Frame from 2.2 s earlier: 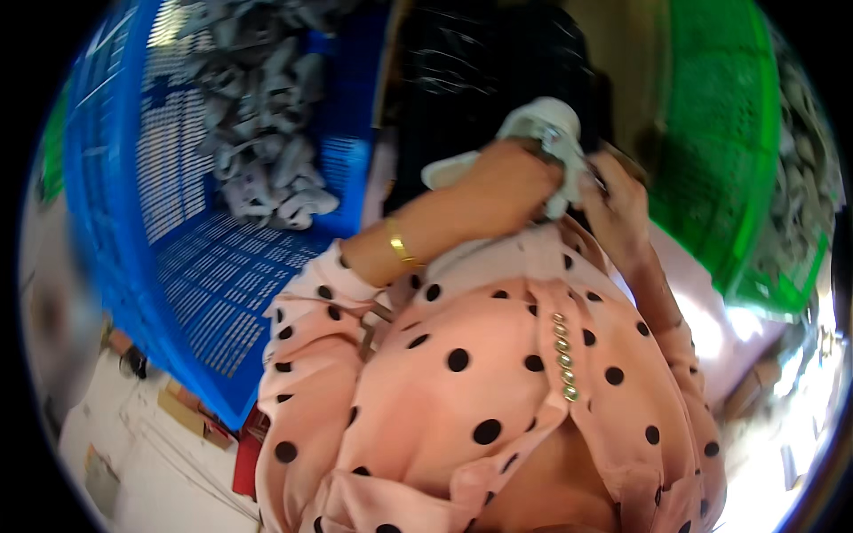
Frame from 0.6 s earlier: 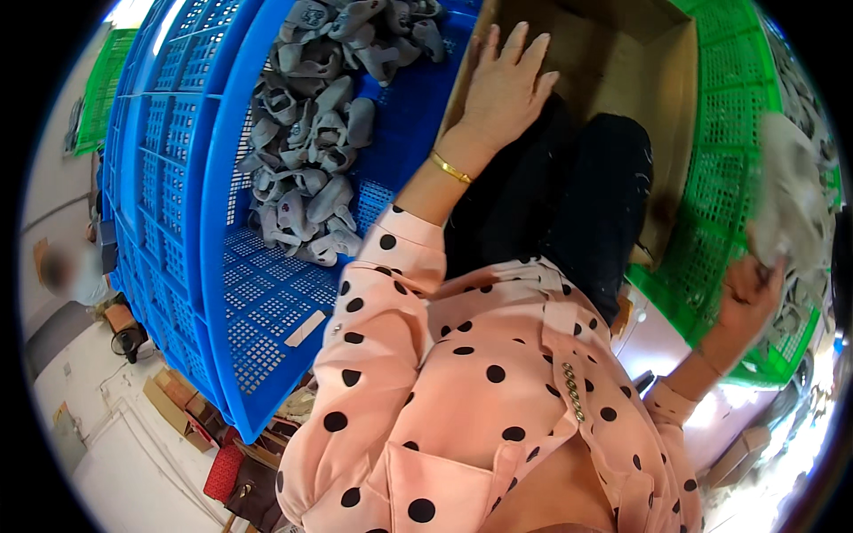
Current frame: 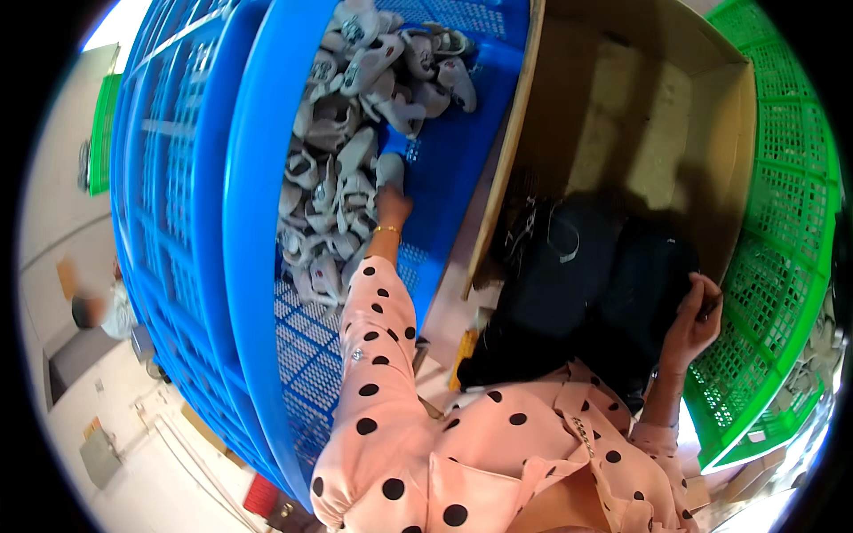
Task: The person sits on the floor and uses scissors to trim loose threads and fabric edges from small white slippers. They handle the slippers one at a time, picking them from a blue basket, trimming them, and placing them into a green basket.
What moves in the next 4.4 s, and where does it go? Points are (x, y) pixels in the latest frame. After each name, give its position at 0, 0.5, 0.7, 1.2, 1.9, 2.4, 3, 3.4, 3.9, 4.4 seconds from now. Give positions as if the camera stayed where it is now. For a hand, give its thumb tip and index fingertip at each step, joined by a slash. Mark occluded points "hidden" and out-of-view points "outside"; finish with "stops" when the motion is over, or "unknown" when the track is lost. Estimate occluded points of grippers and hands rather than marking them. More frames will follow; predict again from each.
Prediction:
small white slipper: (389, 173) (432, 215) (419, 209) (589, 399) (601, 410) (597, 397) (595, 401) (596, 401) (597, 396) (600, 404)
thread-snipping scissors: (702, 306) (701, 300) (687, 334) (626, 435) (646, 377) (628, 399) (625, 399) (625, 399) (631, 392) (636, 384)
left hand: (407, 196)/(392, 187) (445, 223)/(424, 219) (419, 214)/(428, 203) (566, 398)/(564, 386) (578, 427)/(593, 411) (586, 414)/(607, 372) (589, 420)/(607, 377) (589, 419)/(607, 377) (585, 417)/(604, 371) (592, 397)/(599, 382)
right hand: (698, 282)/(691, 273) (690, 278)/(689, 274) (685, 269)/(681, 262) (586, 449)/(597, 424) (625, 384)/(624, 406) (619, 414)/(647, 407) (619, 413)/(646, 406) (621, 413)/(647, 405) (633, 408)/(636, 407) (626, 400)/(650, 394)

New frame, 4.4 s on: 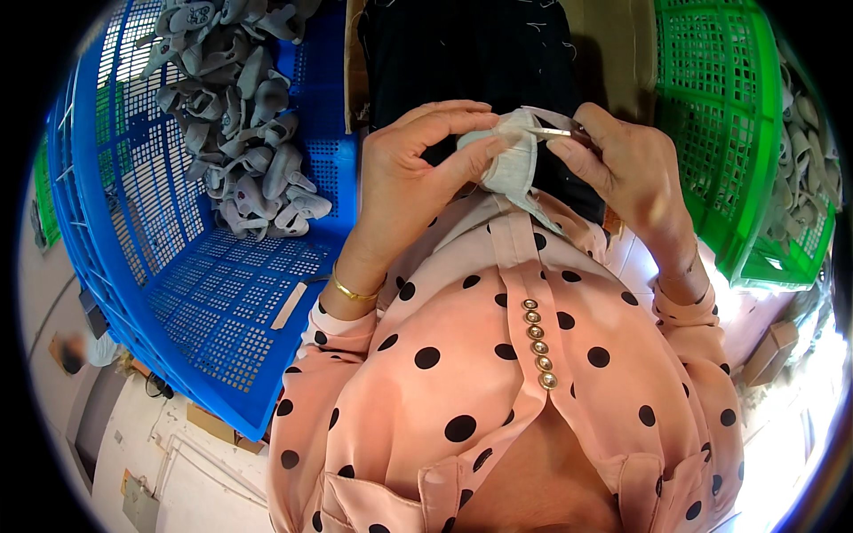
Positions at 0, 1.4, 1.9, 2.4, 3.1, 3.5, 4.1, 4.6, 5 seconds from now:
small white slipper: (510, 157) (521, 179) (529, 162) (520, 166) (532, 170) (528, 167) (523, 178) (531, 193) (522, 173)
thread-snipping scissors: (557, 127) (567, 130) (569, 103) (558, 109) (570, 114) (573, 117) (571, 112) (565, 124) (560, 135)
left hand: (491, 146)/(492, 124) (518, 194)/(547, 140) (490, 126)/(497, 126) (492, 138)/(489, 110) (503, 136)/(496, 134) (494, 164)/(491, 150) (496, 130)/(494, 125) (518, 128)/(500, 150) (511, 118)/(500, 150)
right hand: (550, 147)/(590, 147) (541, 160)/(534, 113) (542, 126)/(557, 113) (530, 133)/(557, 119) (542, 127)/(550, 111) (550, 122)/(557, 106) (549, 121)/(555, 103) (547, 134)/(548, 112) (560, 151)/(590, 150)

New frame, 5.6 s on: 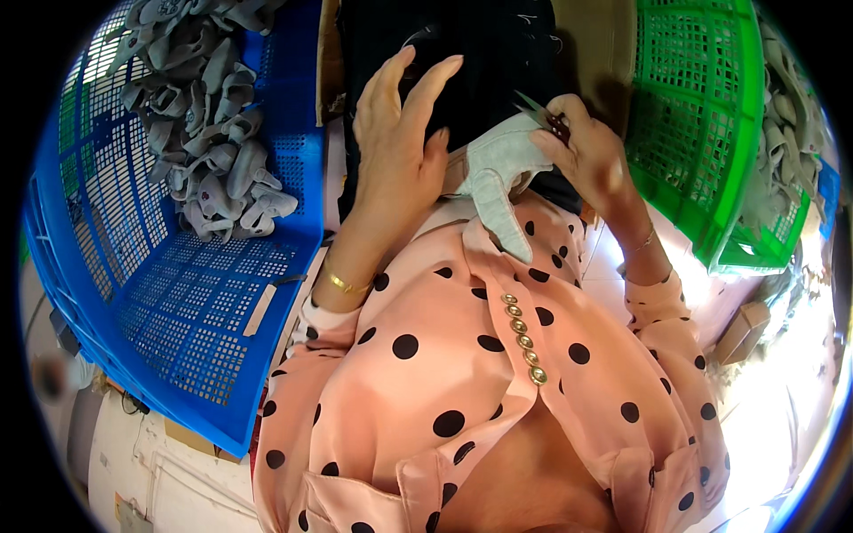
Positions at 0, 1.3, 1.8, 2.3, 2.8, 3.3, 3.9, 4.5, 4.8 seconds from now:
small white slipper: (501, 163) (503, 84) (495, 88) (487, 83) (536, 65) (496, 19) (492, 6) outside outside
small white slipper: hidden hidden hidden (755, 84) (755, 84) (755, 84) (762, 91) hidden (794, 121)
left hand: (441, 128)/(448, 61) (448, 102)/(471, 82) (446, 104)/(465, 90) (440, 90)/(461, 74) (502, 76)/(506, 44) (489, 55)/(480, 12) (489, 39)/outside (509, 0)/outside outside
right hand: (527, 139)/(551, 116) (509, 160)/(497, 146) (500, 156)/(490, 139) (502, 148)/(493, 146) (539, 133)/(525, 125) (569, 133)/(557, 112) (736, 87)/(746, 80) (797, 133)/(800, 119) (785, 157)/(792, 129)

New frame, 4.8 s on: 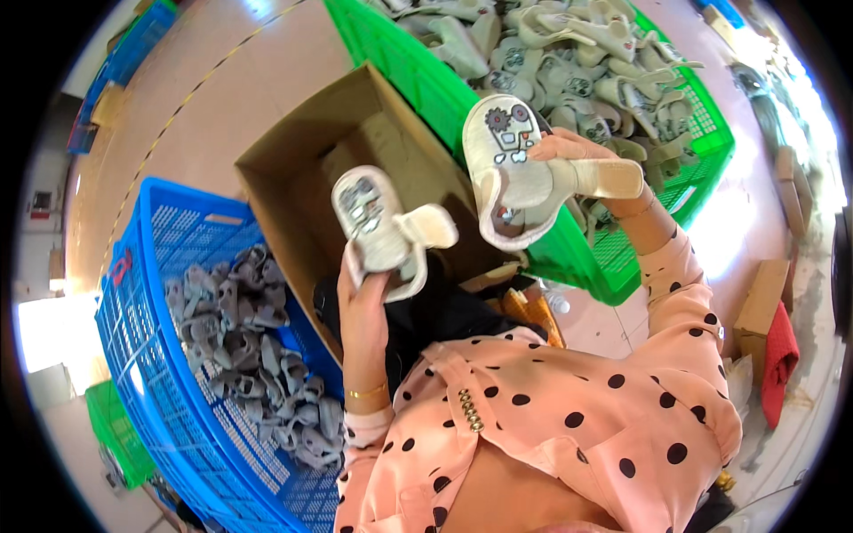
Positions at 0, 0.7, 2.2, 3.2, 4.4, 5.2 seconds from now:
small white slipper: (381, 232) (387, 263) (392, 269) (383, 273) (374, 323) (428, 366)
small white slipper: (514, 171) (445, 249) (450, 250) (453, 255) hidden hidden
left hand: (384, 269)/(369, 233) (393, 302)/(388, 262) (397, 311)/(379, 265) (389, 308)/(371, 272) (374, 357)/(346, 320) (409, 378)/(400, 368)
right hand: (555, 182)/(532, 162) (510, 242)/(466, 231) (469, 233)/(458, 240) (466, 241)/(449, 255) (409, 292)/(381, 248) (433, 348)/(418, 345)

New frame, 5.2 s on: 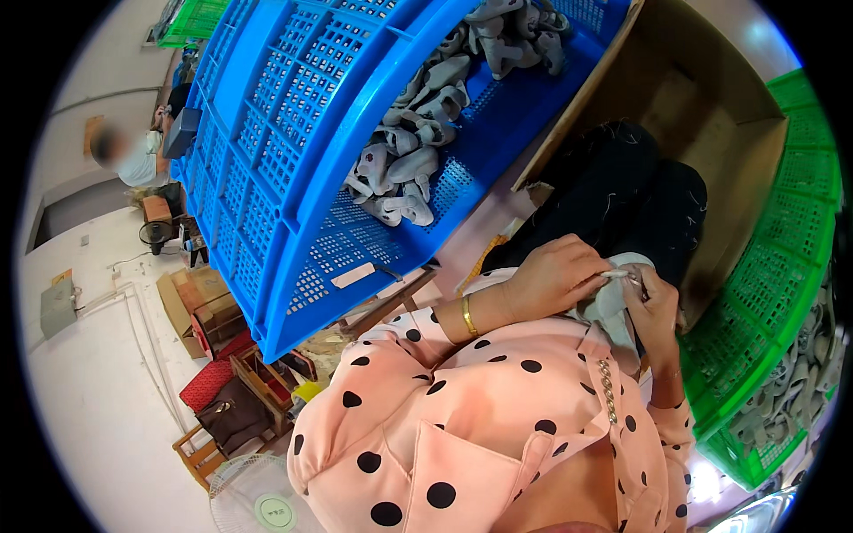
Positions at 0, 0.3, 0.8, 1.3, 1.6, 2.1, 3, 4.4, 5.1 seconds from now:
small white slipper: (616, 296) (614, 301) (591, 300) (596, 300) (594, 300) (597, 299) (597, 308) (587, 295) (586, 296)
thread-snipping scissors: (641, 284) (639, 294) (636, 288) (616, 293) (612, 289) (637, 264) (611, 286) stops
left hand: (601, 282)/(611, 267) (604, 289)/(609, 277) (592, 289)/(596, 290) (590, 282)/(596, 284) (588, 281)/(594, 284) (587, 279)/(595, 279) (602, 284)/(600, 281) (581, 269)/(586, 274) (581, 270)/(587, 274)
right hand: (628, 289)/(627, 271) (625, 290)/(623, 280) (620, 290)/(624, 282) (607, 307)/(631, 301) (608, 302)/(630, 300) (621, 284)/(628, 276) (607, 285)/(608, 282) (592, 292)/(619, 297) (593, 294)/(620, 299)

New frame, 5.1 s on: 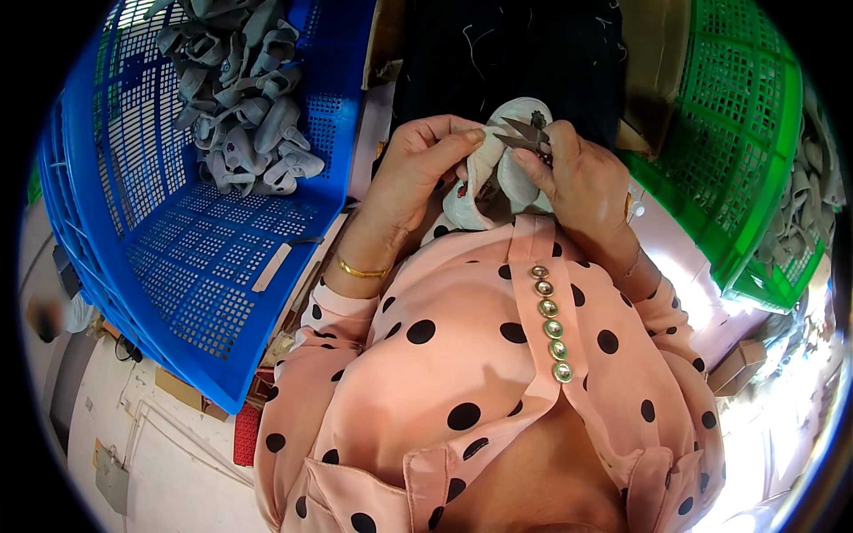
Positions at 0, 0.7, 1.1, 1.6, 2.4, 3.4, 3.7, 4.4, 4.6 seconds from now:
small white slipper: (503, 163) (505, 172) (507, 169) (508, 173) (642, 117) (525, 29) stops
thread-snipping scissors: (528, 137) (539, 120) (530, 138) (522, 142) (705, 107) (661, 66) (633, 66) stops
left hand: (477, 134)/(490, 134) (495, 143)/(507, 141) (481, 142)/(496, 140) (483, 145)/(497, 143) (576, 135)/(580, 86) (526, 81)/(521, 38) (510, 62)/(512, 37) (519, 58)/(521, 38) (517, 64)/(519, 38)
right hand: (511, 156)/(553, 147) (518, 139)/(546, 123) (525, 157)/(568, 142) (526, 157)/(571, 145) (675, 102)/(638, 79) (633, 60)/(604, 45) (592, 63)/(581, 46) (588, 65)/(579, 46) (585, 64)/(578, 48)

